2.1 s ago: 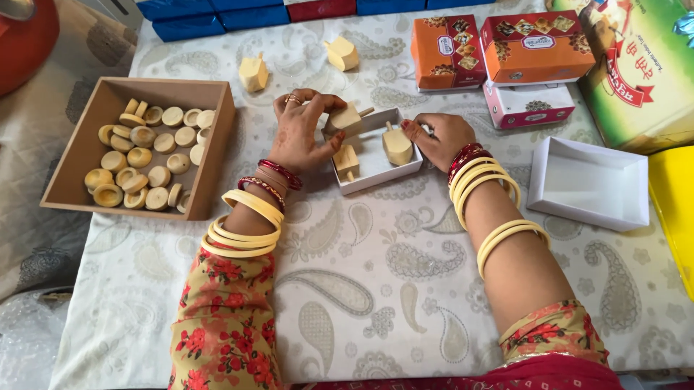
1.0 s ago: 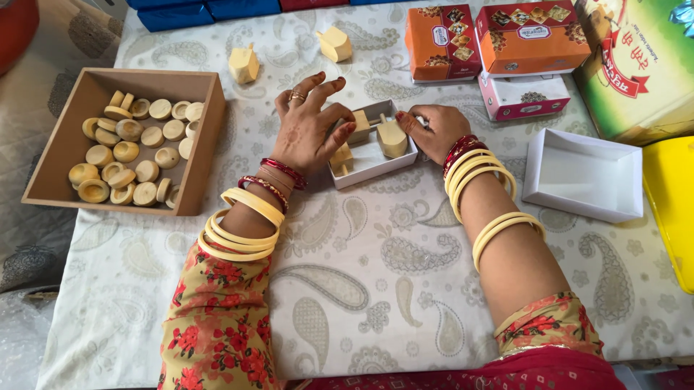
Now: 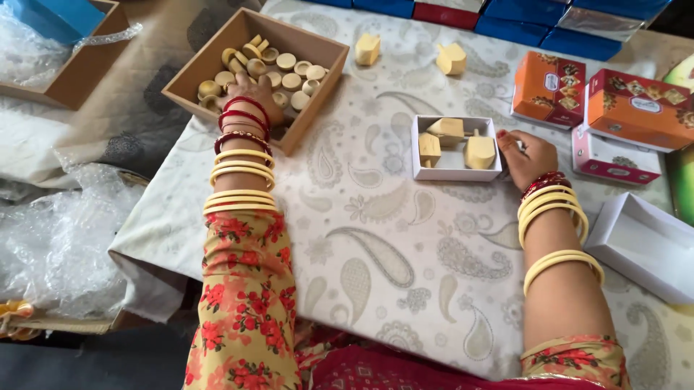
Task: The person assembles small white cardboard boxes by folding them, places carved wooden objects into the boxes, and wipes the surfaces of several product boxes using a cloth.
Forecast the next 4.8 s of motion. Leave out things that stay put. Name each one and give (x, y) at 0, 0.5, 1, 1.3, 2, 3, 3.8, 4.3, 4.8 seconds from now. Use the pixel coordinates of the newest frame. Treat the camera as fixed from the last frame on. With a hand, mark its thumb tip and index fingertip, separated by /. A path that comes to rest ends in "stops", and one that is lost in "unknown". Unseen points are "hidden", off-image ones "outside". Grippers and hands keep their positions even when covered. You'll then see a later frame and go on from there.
small white cloth: (520, 145) (524, 148) (526, 145) (533, 149) hidden (360, 160) (373, 162) (353, 170) (371, 163)
hollowed wooden disc: hidden hidden (380, 151) (359, 138) hidden hidden hidden hidden hidden
left hand: (277, 114)/(262, 81) (292, 105)/(278, 88) (380, 161)/(374, 139) (366, 179)/(357, 125) (364, 164)/(357, 133) (362, 171)/(366, 150) (357, 171)/(367, 150) (364, 179)/(365, 148) (365, 178)/(365, 149)
right hand: (496, 134)/(503, 137) (500, 139)/(505, 141) (503, 135)/(508, 139) (541, 119)/(536, 125) (372, 152)/(366, 120) (373, 174)/(357, 156) (381, 170)/(372, 151) (372, 174)/(350, 164) (378, 171)/(367, 159)

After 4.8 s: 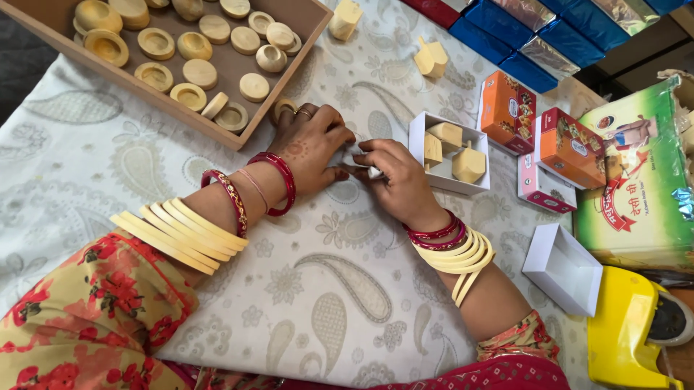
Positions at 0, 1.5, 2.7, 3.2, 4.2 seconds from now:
small white cloth: (362, 164) (369, 168) (391, 145) (392, 134) (379, 150)
left hand: (346, 177)/(350, 142) (348, 181)/(355, 152) (349, 185)/(344, 157) (359, 150)/(368, 129) (362, 166)/(347, 158)
right hand: (367, 174)/(360, 158) (376, 176)/(368, 164) (388, 150)/(390, 140) (383, 160)/(393, 129) (381, 172)/(383, 133)

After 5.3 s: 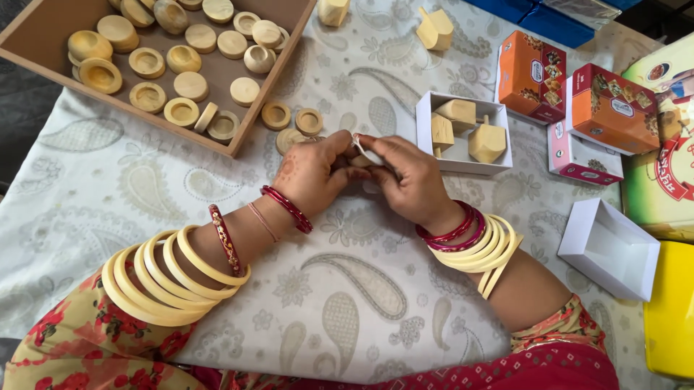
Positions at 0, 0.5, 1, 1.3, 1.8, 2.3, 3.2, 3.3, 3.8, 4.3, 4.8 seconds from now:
small white cloth: (364, 151) (373, 170) (378, 169) (377, 162) (382, 154) (372, 167) (381, 165) (384, 165) (383, 161) (372, 166) (378, 170)
domed round wooden piece: (362, 159) (359, 155) (362, 150) (359, 156) (360, 152) (361, 156) (362, 157) (364, 158) (361, 153) (354, 151) (459, 120)
left hand: (351, 170)/(351, 155) (362, 162)/(346, 154) (360, 160)/(352, 148) (351, 163)/(350, 145) (352, 162)/(353, 147) (349, 165)/(347, 144) (357, 172)/(349, 151) (356, 170)/(354, 139) (354, 164)/(356, 143) (358, 158)/(342, 125) (363, 194)/(376, 166)
right hand: (377, 165)/(361, 133) (373, 160)/(362, 132) (371, 165)/(366, 143) (378, 156)/(372, 139) (371, 166)/(369, 145) (358, 178)/(364, 153) (366, 170)/(366, 150) (371, 164)/(371, 154) (371, 162)/(367, 150) (356, 169)/(369, 121) (458, 134)/(475, 100)

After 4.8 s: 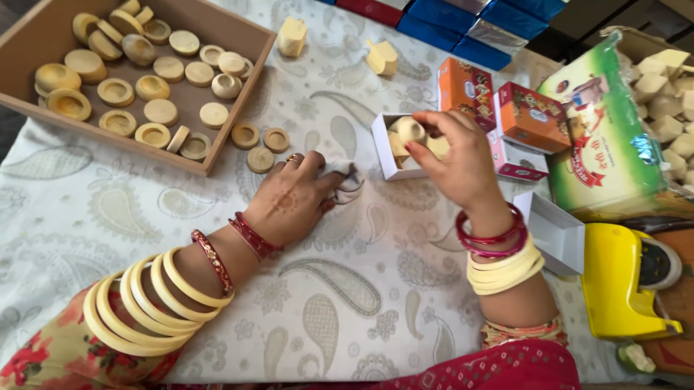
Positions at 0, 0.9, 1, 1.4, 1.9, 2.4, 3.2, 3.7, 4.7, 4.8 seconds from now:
small white cloth: (344, 183) (339, 176) (340, 177) (336, 180) (337, 180) (337, 180) (338, 181) (346, 182) (328, 133) (328, 133)
domed round wooden piece: (409, 131) (417, 149) (414, 149) (415, 147) (418, 147) (429, 149) stops
left hand: (333, 207)/(342, 179) (338, 209)/(348, 176) (339, 208)/(349, 177) (339, 207)/(346, 179) (341, 208)/(348, 179) (339, 208)/(348, 179) (340, 210)/(349, 181) (359, 224)/(369, 182) (334, 185)/(355, 163) (306, 164)/(311, 148)
right hand: (410, 144)/(420, 114) (423, 154)/(425, 146) (416, 159)/(422, 148) (417, 158)/(420, 150) (426, 145)/(427, 146) (429, 141)/(431, 138) (424, 137)/(425, 125) (463, 117)/(466, 110) (523, 179)/(530, 181) (514, 185)/(524, 185)

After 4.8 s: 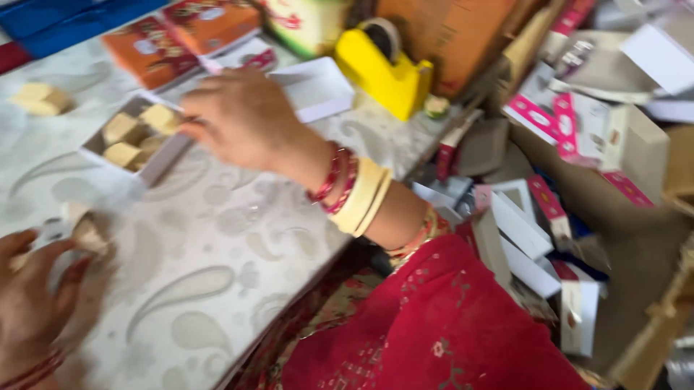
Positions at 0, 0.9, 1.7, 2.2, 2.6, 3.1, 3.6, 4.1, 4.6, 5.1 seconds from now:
small white cloth: (72, 231) (72, 231) (72, 231) (72, 231) (119, 234) (97, 189) (86, 196) (74, 204) (95, 283) (92, 284)
red and orange box lid: (485, 251) (485, 251) (340, 184) outside outside (39, 232) (83, 234) (54, 244) (39, 257) outside
left hand: (86, 261)/(67, 249) (414, 218)/(443, 205) (280, 194)/(279, 184) outside outside (116, 249)/(45, 219) (53, 235)/outside (7, 267)/(17, 219) outside/(47, 199) outside
right hand: (178, 131)/(189, 121) (150, 196)/(158, 198) (164, 246)/(157, 240) (138, 239)/(111, 201) (112, 259)/(91, 241) (105, 178)/(65, 181) (124, 238)/(110, 241) (89, 218)/(51, 208) (102, 277)/(87, 282) (105, 263)/(97, 264)

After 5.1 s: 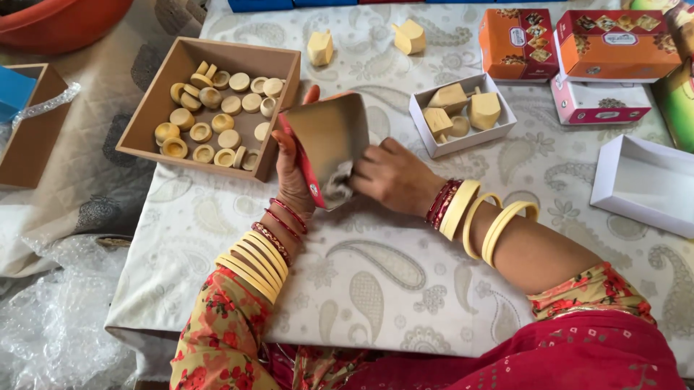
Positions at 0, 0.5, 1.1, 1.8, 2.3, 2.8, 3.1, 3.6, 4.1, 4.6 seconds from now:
small white cloth: (338, 183) (344, 199) (353, 222) (354, 177) (360, 206) (407, 120) (380, 128) (336, 142) (362, 125) (361, 166)
red and orange box lid: (325, 146) (365, 169) (369, 175) (341, 158) (351, 153) (331, 154) (347, 155) (349, 150) (361, 156) (358, 141)
left hand: (279, 143)/(318, 90) (342, 183)/(369, 109) (316, 142)/(370, 118) (325, 159)/(327, 102) (355, 172)/(339, 105) (270, 137)/(324, 101) (285, 137)/(317, 112) (311, 135)/(330, 115) (345, 154)/(349, 132) (331, 145)/(350, 132)
right hand: (366, 181)/(361, 177) (391, 141)/(383, 129) (354, 203)/(350, 201) (365, 186)/(362, 175) (363, 210)/(345, 196) (419, 134)/(401, 110) (388, 136)/(375, 124) (373, 183)/(361, 154) (384, 146)/(373, 129) (382, 153)/(366, 140)

